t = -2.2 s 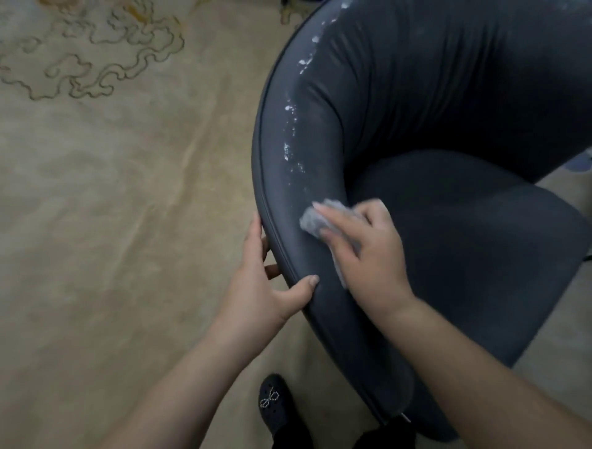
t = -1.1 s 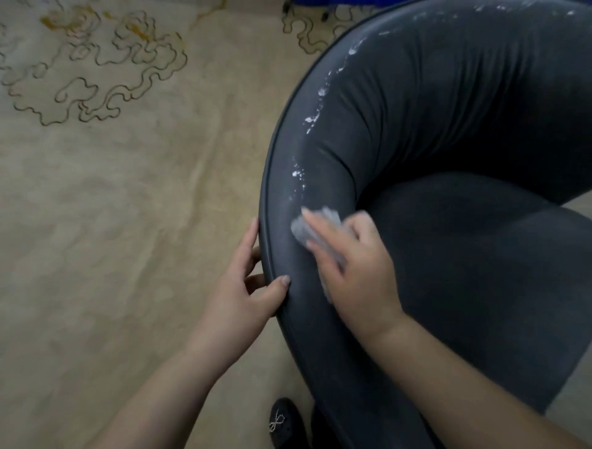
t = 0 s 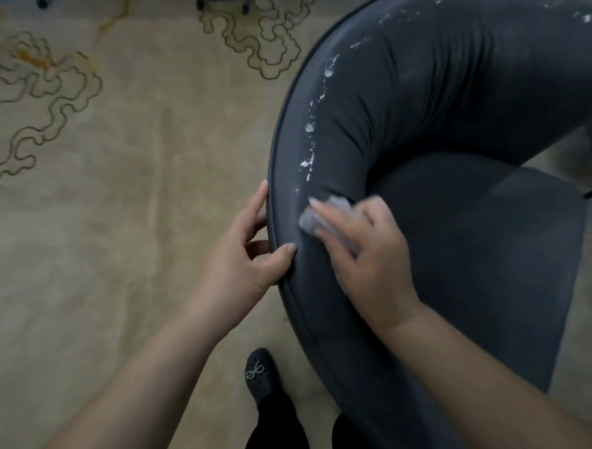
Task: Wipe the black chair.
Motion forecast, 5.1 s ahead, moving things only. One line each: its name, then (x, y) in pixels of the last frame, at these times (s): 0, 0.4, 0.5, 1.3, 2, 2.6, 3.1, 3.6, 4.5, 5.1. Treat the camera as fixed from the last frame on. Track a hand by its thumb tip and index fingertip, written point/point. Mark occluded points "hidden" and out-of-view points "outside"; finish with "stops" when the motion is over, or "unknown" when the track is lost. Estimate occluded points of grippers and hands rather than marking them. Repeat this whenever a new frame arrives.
small gray cleaning cloth: (326, 218) (320, 210) (302, 154) (341, 105) (358, 102) (335, 34) (372, 46) (398, 58) (411, 25) outside
left hand: (292, 246)/(266, 179) (296, 230)/(273, 153) (297, 227)/(270, 150) (301, 167)/(286, 99) (312, 130)/(302, 66) (327, 78)/(329, 27) (324, 64)/outside (352, 43)/outside (392, 19)/outside outside
right hand: (317, 226)/(316, 193) (312, 221)/(313, 188) (298, 165)/(297, 134) (333, 107)/(341, 77) (353, 110)/(360, 78) (331, 37)/(340, 15) (366, 49)/(383, 26) (391, 60)/(408, 39) (405, 24)/(421, 12) outside

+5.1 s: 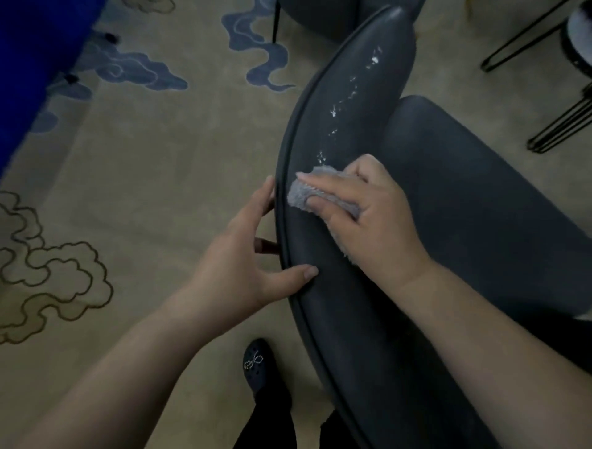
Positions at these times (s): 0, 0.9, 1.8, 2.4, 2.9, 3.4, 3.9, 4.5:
small gray cleaning cloth: (315, 190) (351, 117) (360, 83) (385, 48) (395, 19) (414, 53) (425, 39) (408, 50)
left hand: (321, 279)/(276, 170) (324, 185)/(301, 106) (339, 117)/(340, 45) (347, 70)/(368, 12) (357, 58)/(379, 12) (381, 37)/outside (381, 44)/outside (380, 47)/outside
right hand: (310, 197)/(306, 169) (344, 123)/(347, 97) (352, 85)/(356, 66) (380, 49)/(388, 28) (391, 22)/(407, 0) (414, 51)/(423, 37) (423, 41)/(430, 26) (405, 46)/(414, 38)

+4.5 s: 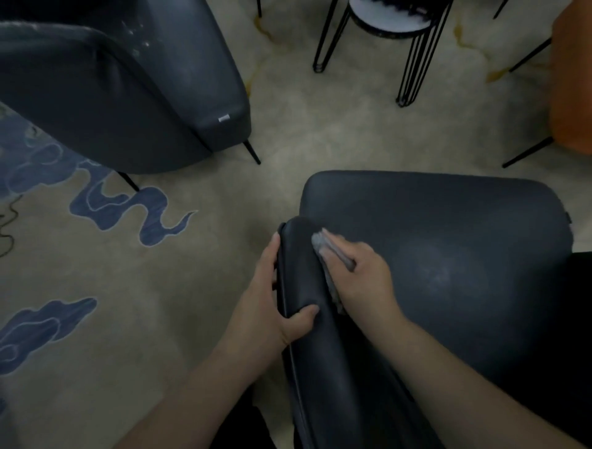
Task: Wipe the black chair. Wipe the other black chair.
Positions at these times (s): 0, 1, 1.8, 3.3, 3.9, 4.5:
small gray cleaning cloth: (327, 250) (212, 160) outside outside outside outside
left hand: (320, 311)/(278, 231) (99, 191)/(105, 145) (128, 46)/(124, 18) outside outside (122, 9)/(100, 27)
right hand: (321, 251)/(319, 231) (211, 145)/(204, 136) outside outside outside outside

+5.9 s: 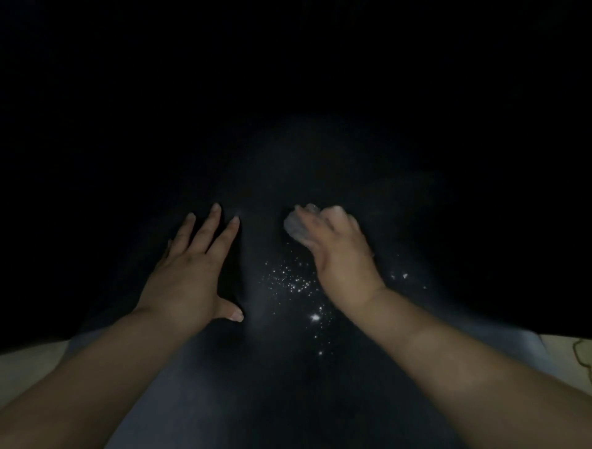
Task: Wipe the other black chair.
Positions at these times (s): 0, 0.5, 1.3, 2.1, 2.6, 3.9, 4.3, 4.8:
small gray cleaning cloth: (301, 224) (359, 211) (314, 231) (259, 291) (291, 321) (403, 271) (425, 276) (483, 250)
left hand: (247, 318)/(234, 209) (247, 319)/(234, 210) (245, 317)/(233, 220) (241, 341)/(225, 263) (265, 355)/(250, 274) (336, 337)/(326, 259) (380, 306)/(371, 236) (386, 296)/(385, 237)
right hand: (311, 241)/(298, 210) (369, 227)/(368, 193) (332, 253)/(327, 206) (261, 308)/(256, 267) (301, 339)/(293, 301) (405, 290)/(411, 253) (424, 293)/(430, 259) (487, 259)/(514, 240)

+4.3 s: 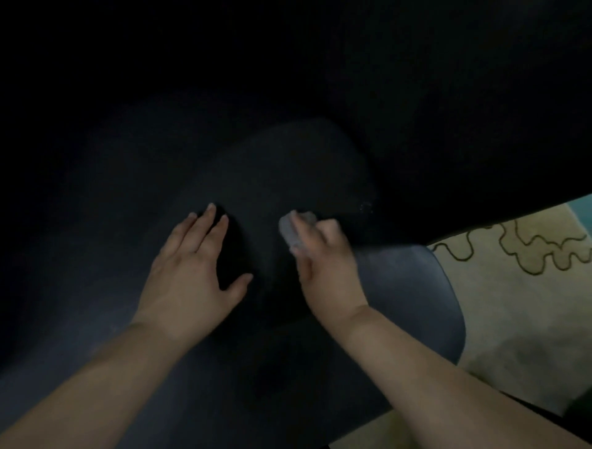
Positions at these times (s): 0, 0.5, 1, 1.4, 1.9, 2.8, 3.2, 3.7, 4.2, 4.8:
small gray cleaning cloth: (294, 230) (351, 186) (300, 197) (252, 234) (243, 231) (129, 331) (77, 377) (33, 375) outside outside
left hand: (252, 274)/(225, 209) (264, 262)/(247, 205) (254, 265)/(236, 208) (181, 283)/(163, 229) (130, 333)/(104, 273) (93, 418)/(25, 342) outside outside outside outside
right hand: (297, 247)/(295, 212) (355, 193)/(375, 168) (303, 209)/(306, 176) (258, 254)/(259, 215) (254, 244)/(253, 212) (149, 348)/(124, 315) (98, 387)/(68, 361) (56, 376)/(25, 352) outside outside

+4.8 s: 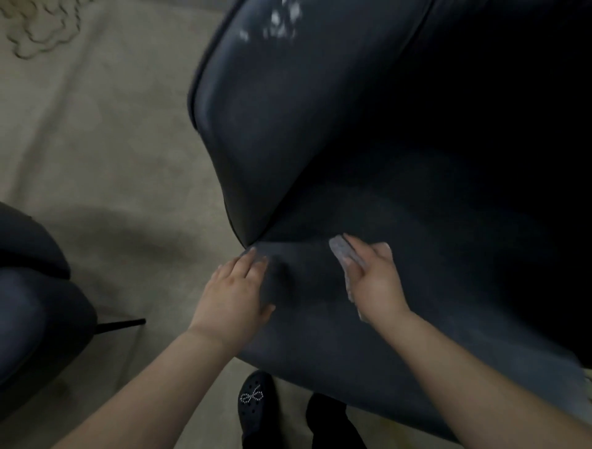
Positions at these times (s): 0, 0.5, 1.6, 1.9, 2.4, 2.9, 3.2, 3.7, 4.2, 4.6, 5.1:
small gray cleaning cloth: (345, 256) (467, 235) (448, 106) (425, 86) (346, 60) outside (326, 53) outside (327, 1) (303, 42) outside
left hand: (275, 300)/(266, 249) (237, 266)/(232, 199) (144, 6)/outside outside outside outside (276, 5)/outside (274, 11)/outside (272, 10)/outside (272, 9)/outside outside
right hand: (348, 252)/(347, 232) (479, 228)/(477, 184) (476, 90)/(518, 46) (442, 72)/(486, 56) (355, 57)/(397, 56) outside (327, 53)/(375, 51) outside (322, 8)/outside (297, 50)/(340, 34) outside

